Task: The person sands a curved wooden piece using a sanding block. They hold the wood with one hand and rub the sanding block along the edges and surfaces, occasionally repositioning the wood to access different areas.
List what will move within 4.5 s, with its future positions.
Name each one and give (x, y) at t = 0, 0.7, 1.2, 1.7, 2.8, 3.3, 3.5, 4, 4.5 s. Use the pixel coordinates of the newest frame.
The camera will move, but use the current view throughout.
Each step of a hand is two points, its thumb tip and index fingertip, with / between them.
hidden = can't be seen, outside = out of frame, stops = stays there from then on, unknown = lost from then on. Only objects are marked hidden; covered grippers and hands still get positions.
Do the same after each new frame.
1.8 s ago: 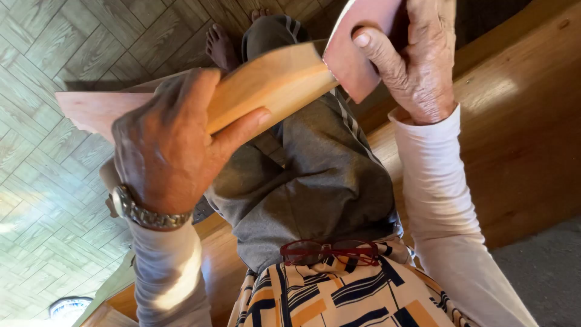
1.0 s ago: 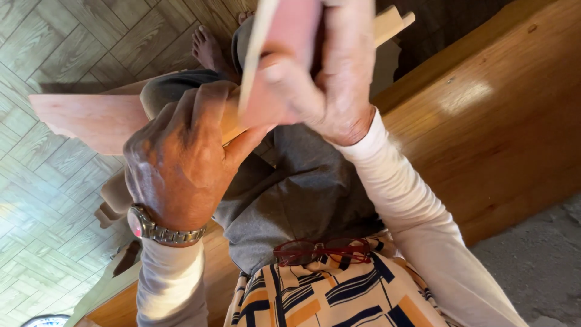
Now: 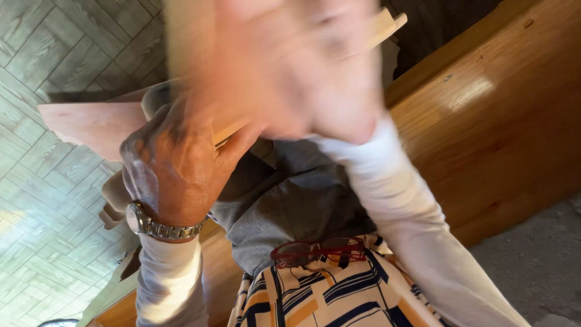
curved wooden board: (227, 133) (281, 115) (285, 120) (294, 116) (290, 120) (287, 119) (289, 114) (332, 90) (264, 128)
reddish sandpaper block: (218, 59) (359, 82) (336, 128) (354, 119) (365, 90) (363, 79) (387, 70) (397, 60) (366, 62)
left hand: (255, 114)/(213, 97) (288, 125)/(265, 92) (292, 137)/(276, 114) (296, 142)/(284, 121) (294, 140)/(277, 117) (289, 134)/(262, 104) (300, 134)/(254, 112) (352, 90)/(313, 95) (260, 164)/(215, 144)
right hand: (273, 24)/(260, 18) (345, 100)/(390, 44) (330, 155)/(358, 82) (366, 113)/(376, 81) (356, 92)/(382, 38) (358, 79)/(391, 35) (383, 73)/(425, 27) (389, 67)/(426, 10) (356, 73)/(382, 8)

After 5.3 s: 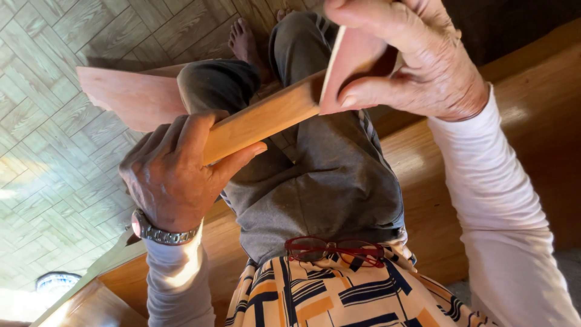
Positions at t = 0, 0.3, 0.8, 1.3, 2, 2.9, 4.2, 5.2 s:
curved wooden board: (254, 123) (264, 115) (261, 126) (261, 122) (285, 97) (327, 127) (327, 134) (323, 130)
reddish sandpaper block: (354, 59) (386, 46) (395, 46) (409, 31) (418, 28) (419, 106) (419, 114) (438, 135)
left hand: (268, 139)/(213, 127) (265, 137)/(211, 123) (270, 144)/(216, 125) (266, 143)/(217, 128) (259, 128)/(207, 116) (293, 171)/(276, 158) (296, 170)/(278, 161) (284, 164)/(272, 155)
right hand: (341, 98)/(340, 12) (370, 76)/(382, 2) (377, 87)/outside (386, 76)/outside (387, 63)/outside (411, 112)/(463, 82) (409, 125)/(475, 52) (428, 145)/(436, 114)

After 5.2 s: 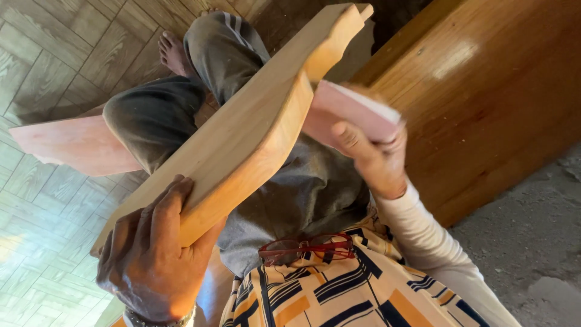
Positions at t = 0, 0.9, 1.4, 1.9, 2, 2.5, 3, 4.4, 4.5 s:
reddish sandpaper block: (350, 114) (350, 108) (325, 114) (322, 128) (330, 112) (381, 91) (299, 128) (295, 132) (277, 173)
left hand: (205, 187)/(185, 184) (204, 186)/(181, 182) (204, 182)/(179, 178) (199, 182)/(175, 177) (199, 181)/(176, 180) (199, 178)/(176, 178) (210, 184)/(176, 181) (210, 178)/(166, 171) (204, 173)/(163, 170)
right hand: (339, 127)/(343, 91) (358, 120)/(358, 83) (345, 107)/(355, 70) (315, 157)/(333, 93) (324, 133)/(334, 83) (377, 117)/(350, 87) (293, 173)/(310, 92) (268, 157)/(306, 90) (293, 172)/(274, 140)

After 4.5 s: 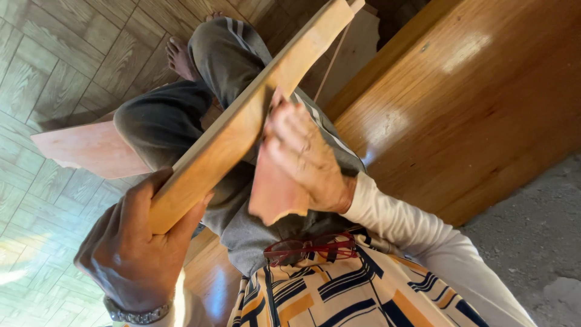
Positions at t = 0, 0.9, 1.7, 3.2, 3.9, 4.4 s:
curved wooden board: (227, 141) (223, 125) (229, 164) (209, 181) stops
reddish sandpaper block: (274, 177) (283, 142) (337, 225) (344, 199) (328, 152) (326, 194)
left hand: (204, 178)/(165, 175) (200, 174)/(155, 173) (226, 218)/(213, 208) (228, 242)/(233, 214) (224, 227)/(227, 211) (225, 236)/(227, 212)
right hand: (290, 175)/(271, 144) (262, 161)/(285, 100) (336, 234)/(323, 197) (338, 227)/(314, 183) (326, 187)/(300, 133) (328, 225)/(295, 172)

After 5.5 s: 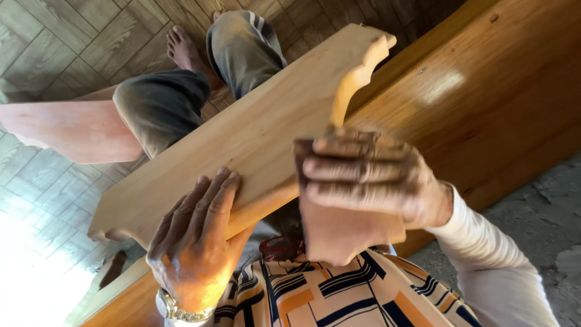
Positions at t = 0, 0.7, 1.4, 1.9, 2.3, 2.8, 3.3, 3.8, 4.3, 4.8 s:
curved wooden board: (250, 144) (244, 147) (246, 145) (250, 142) (246, 106) (266, 108) (233, 149) (239, 166) (237, 164) (248, 170)
reddish sandpaper block: (345, 213) (348, 126) (324, 213) (336, 198) (398, 84) (305, 132) (339, 122) (354, 95) (366, 119) (420, 76)
left hand: (247, 199)/(234, 177) (249, 194)/(237, 176) (260, 191)/(229, 174) (244, 190)/(229, 171) (217, 157)/(172, 138) (265, 158)/(218, 132) (228, 209)/(208, 188) (200, 245)/(204, 216) (204, 241)/(209, 214) (238, 234)/(242, 213)
right hand: (318, 202)/(314, 189) (338, 131)/(332, 98) (314, 205)/(293, 198) (312, 187)/(310, 177) (381, 75)/(390, 36) (297, 157)/(313, 98) (348, 158)/(344, 89) (378, 121)/(341, 75) (361, 134)/(351, 94) (410, 80)/(406, 46)

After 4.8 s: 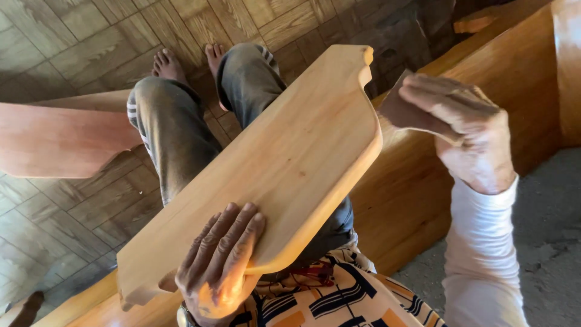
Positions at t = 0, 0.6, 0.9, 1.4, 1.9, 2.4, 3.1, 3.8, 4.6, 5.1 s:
curved wooden board: (268, 177) (273, 178) (281, 175) (283, 168) (284, 170) (275, 171) (271, 174) (264, 170) (285, 159) (273, 125)
reddish sandpaper block: (413, 114) (387, 156) (364, 236) (359, 250) (350, 270) (356, 248) (387, 142) (375, 199) (389, 87) (354, 40)
left hand: (253, 239)/(258, 218) (266, 231)/(281, 216) (271, 239)/(285, 216) (276, 241)/(277, 209) (274, 237)/(278, 210) (262, 237)/(275, 219) (246, 235)/(248, 217) (237, 233)/(261, 207) (272, 227)/(252, 196) (258, 202)/(220, 177)
right hand: (403, 117)/(406, 90) (375, 174)/(376, 139) (342, 247)/(342, 218) (353, 218)/(341, 214) (337, 256)/(321, 244) (342, 272)/(333, 231) (388, 166)/(377, 133) (370, 232)/(363, 176) (403, 100)/(368, 72) (359, 64)/(350, 22)

